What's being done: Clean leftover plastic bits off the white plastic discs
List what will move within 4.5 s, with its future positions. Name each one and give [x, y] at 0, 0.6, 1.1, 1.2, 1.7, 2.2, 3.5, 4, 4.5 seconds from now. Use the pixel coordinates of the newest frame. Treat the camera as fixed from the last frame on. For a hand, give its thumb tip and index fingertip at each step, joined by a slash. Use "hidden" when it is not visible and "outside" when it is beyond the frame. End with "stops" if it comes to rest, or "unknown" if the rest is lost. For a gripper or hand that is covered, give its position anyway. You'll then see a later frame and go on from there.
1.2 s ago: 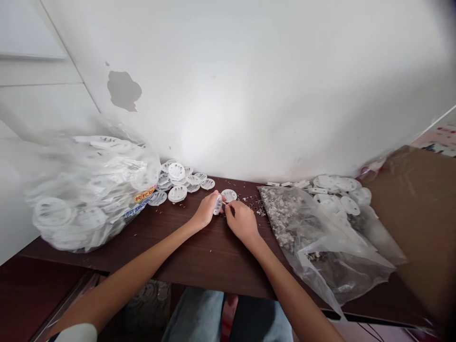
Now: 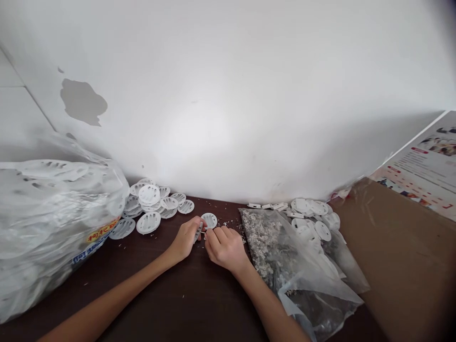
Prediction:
left hand: [201, 219]/[206, 229] [196, 216]/[205, 225] [199, 221]/[206, 230] [199, 221]/[207, 230] [200, 223]/[206, 230] [199, 221]/[207, 231] [196, 216]/[207, 238] [201, 222]/[204, 228] [199, 222]/[206, 226]

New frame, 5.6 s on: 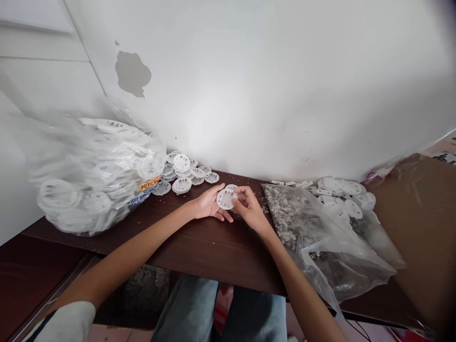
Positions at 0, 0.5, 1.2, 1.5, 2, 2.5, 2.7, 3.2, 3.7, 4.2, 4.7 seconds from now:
white slotted plastic disc: [226, 199] [220, 193] [221, 192] [223, 194] [222, 194] [221, 195] [221, 195] [222, 195] [222, 195] [224, 193] [222, 191]
thin metal pick with purple handle: [240, 195] [229, 198] [228, 198] [227, 199] [228, 199] [228, 200] [228, 200] [228, 200] [228, 200] hidden hidden
left hand: [228, 184]/[237, 203] [223, 185]/[231, 190] stops
right hand: [233, 200]/[235, 194] [232, 202]/[231, 203] [229, 203]/[228, 205] [229, 204]/[228, 205] [230, 203]/[228, 204] [230, 204]/[228, 205] [230, 204]/[229, 205] [230, 205]/[229, 206] [230, 204]/[229, 207] [227, 204]/[226, 203] [230, 200]/[227, 199]

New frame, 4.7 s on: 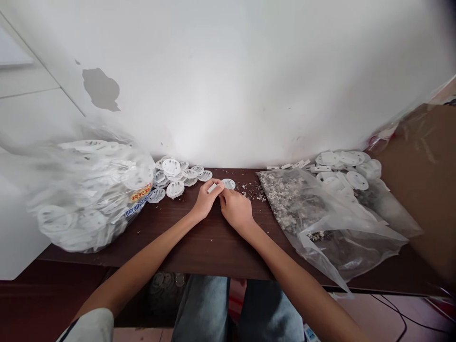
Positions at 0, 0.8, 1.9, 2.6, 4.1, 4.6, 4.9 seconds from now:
white slotted plastic disc: [212, 188] [211, 189] [212, 194] [214, 193] [209, 191] [206, 197] [215, 195]
thin metal pick with purple handle: hidden hidden hidden hidden [231, 192] [228, 203] [232, 202]
left hand: [222, 185]/[221, 189] [216, 184]/[220, 188] [216, 187]/[218, 193] [218, 188]/[223, 192] [201, 177]/[217, 176] [192, 189]/[220, 186] [205, 183]/[218, 186]

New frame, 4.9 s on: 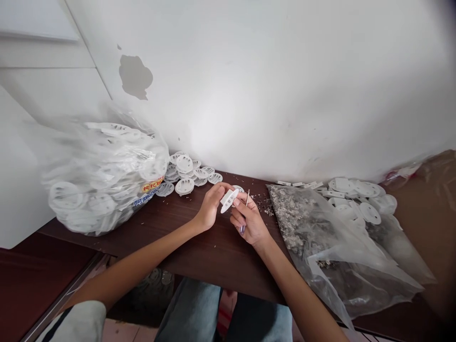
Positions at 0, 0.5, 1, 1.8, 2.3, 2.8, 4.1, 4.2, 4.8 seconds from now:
white slotted plastic disc: [229, 200] [230, 202] [230, 200] [221, 196] [220, 200] [219, 201] [221, 205] stops
thin metal pick with purple handle: [245, 211] [247, 210] [248, 210] [232, 198] [230, 199] [229, 199] [227, 204] stops
left hand: [223, 188]/[233, 193] [229, 191]/[233, 198] [232, 193]/[233, 195] [217, 185]/[233, 191] [221, 191]/[231, 199] [218, 189]/[228, 197] [227, 195]/[226, 202] stops
right hand: [235, 201]/[234, 197] [236, 200]/[235, 196] [238, 198]/[236, 195] [233, 201]/[230, 212] [230, 204]/[230, 215] [230, 204]/[231, 217] [230, 207]/[230, 216] [230, 207]/[230, 216] [229, 208]/[231, 221]

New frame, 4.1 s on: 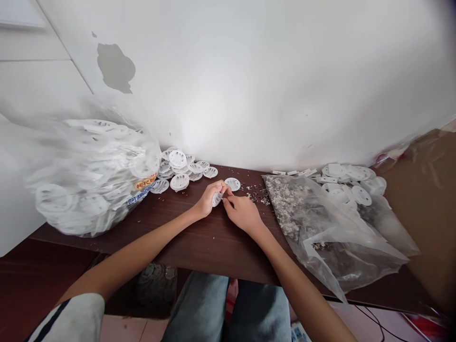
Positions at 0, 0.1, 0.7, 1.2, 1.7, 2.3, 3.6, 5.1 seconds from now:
white slotted plastic disc: [217, 198] [217, 197] [217, 198] [230, 195] [230, 196] [229, 196] [230, 198] [224, 198]
thin metal pick with purple handle: [223, 197] [224, 197] [225, 198] [236, 196] [234, 198] [234, 198] hidden [231, 203]
left hand: [222, 188]/[221, 195] [222, 188]/[222, 195] [223, 188]/[222, 195] [235, 184]/[233, 191] [235, 185]/[233, 193] [234, 186]/[232, 193] [238, 189]/[236, 198] [227, 199]/[233, 195]
right hand: [226, 200]/[227, 208] [226, 200]/[227, 209] [226, 201]/[228, 213] [236, 198]/[235, 206] [236, 200]/[236, 208] [237, 199]/[236, 208] [236, 200]/[237, 207] [234, 207]/[232, 207]

